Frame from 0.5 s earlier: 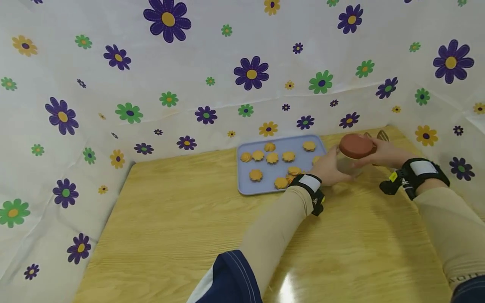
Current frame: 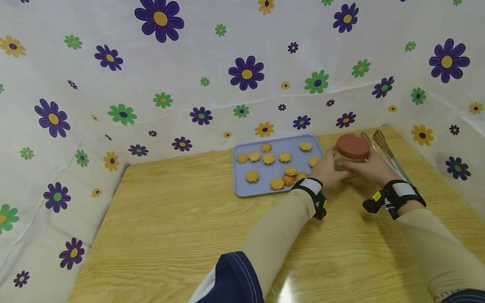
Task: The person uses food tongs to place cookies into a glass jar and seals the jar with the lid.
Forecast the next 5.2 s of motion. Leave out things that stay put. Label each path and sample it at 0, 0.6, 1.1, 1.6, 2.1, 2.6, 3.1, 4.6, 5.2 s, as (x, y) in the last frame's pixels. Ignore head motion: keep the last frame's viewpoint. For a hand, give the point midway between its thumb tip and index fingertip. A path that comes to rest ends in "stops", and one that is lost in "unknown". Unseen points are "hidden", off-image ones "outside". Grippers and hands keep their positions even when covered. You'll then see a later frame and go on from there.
clear glass jar: (349, 162) (344, 154) (308, 135) (269, 194) (265, 229) (262, 235) hidden hidden hidden
red-brown jar lid: (353, 146) (347, 138) (310, 116) (271, 176) (265, 218) (262, 225) (260, 226) (260, 230) (260, 233)
left hand: (331, 157) (328, 148) (296, 127) (267, 182) (261, 217) (259, 224) (258, 228) stops
right hand: (331, 150) (327, 145) (293, 126) (252, 179) (247, 219) (245, 225) (236, 226) (241, 232) (234, 236)

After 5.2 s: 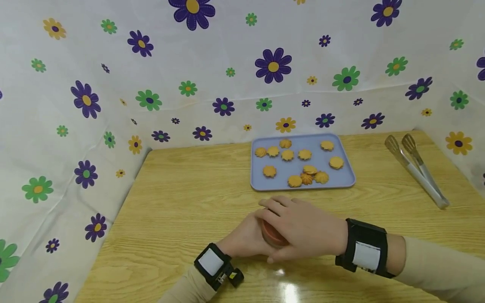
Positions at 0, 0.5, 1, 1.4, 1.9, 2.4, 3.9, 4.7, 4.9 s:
red-brown jar lid: (278, 228) (278, 223) (277, 225) (278, 224) (278, 223) (279, 223) (306, 216) (321, 219) (327, 220)
right hand: (251, 229) (255, 221) (257, 227) (256, 218) (258, 222) (252, 218) (289, 216) (296, 211) (303, 208)

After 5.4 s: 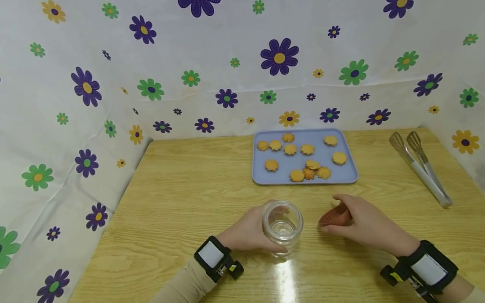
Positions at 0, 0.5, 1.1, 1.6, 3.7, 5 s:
metal food tongs: (421, 169) (421, 169) (421, 169) (421, 169) hidden (337, 146)
right hand: (314, 207) (320, 219) (320, 217) (354, 173) unknown

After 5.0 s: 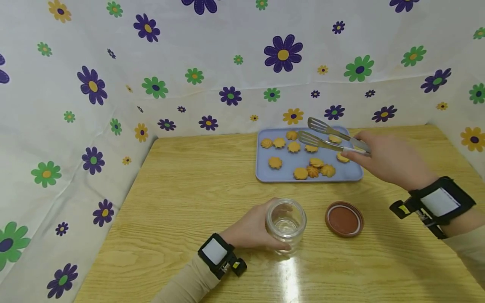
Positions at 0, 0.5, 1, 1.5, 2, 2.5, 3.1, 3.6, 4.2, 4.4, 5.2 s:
metal food tongs: (341, 144) (333, 168) (328, 173) (329, 172) (329, 173) (328, 169) (329, 181) (326, 212) (324, 213) (324, 214) (340, 163)
flower-shaped cookie: (301, 173) (301, 173) (301, 173) (302, 171) (303, 168) (297, 163) (286, 176) (286, 210) (284, 227) stops
right hand: (333, 149) (326, 170) (323, 175) (321, 176) (322, 177) (323, 173) (331, 183) (326, 214) (324, 217) (323, 216) (340, 168)

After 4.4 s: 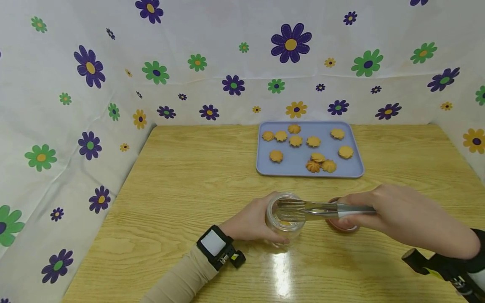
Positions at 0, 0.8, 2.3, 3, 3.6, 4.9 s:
metal food tongs: (327, 210) (346, 159) (341, 163) (342, 162) (344, 161) (357, 144)
flower-shaped cookie: (318, 157) (318, 157) (318, 157) (319, 155) (319, 152) (309, 125)
right hand: (326, 212) (344, 165) (335, 167) (335, 166) (337, 167) (353, 156)

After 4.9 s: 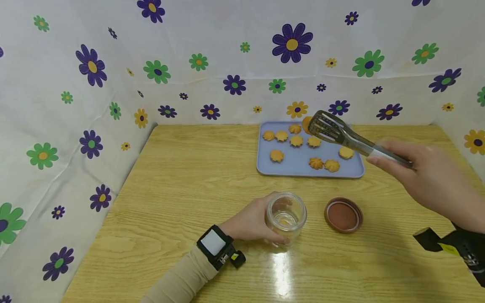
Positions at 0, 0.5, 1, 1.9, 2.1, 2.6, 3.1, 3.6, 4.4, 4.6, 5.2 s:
metal food tongs: (358, 144) (339, 187) (332, 211) (328, 216) (328, 215) (327, 214) (345, 181) (355, 155) (344, 165) (343, 165) (339, 168)
flower-shaped cookie: (309, 125) (286, 175) (281, 205) (280, 210) (286, 218) stops
right hand: (353, 157) (341, 192) (332, 215) (322, 214) (322, 214) (321, 214) (342, 186) (350, 163) (339, 170) (338, 172) (335, 173)

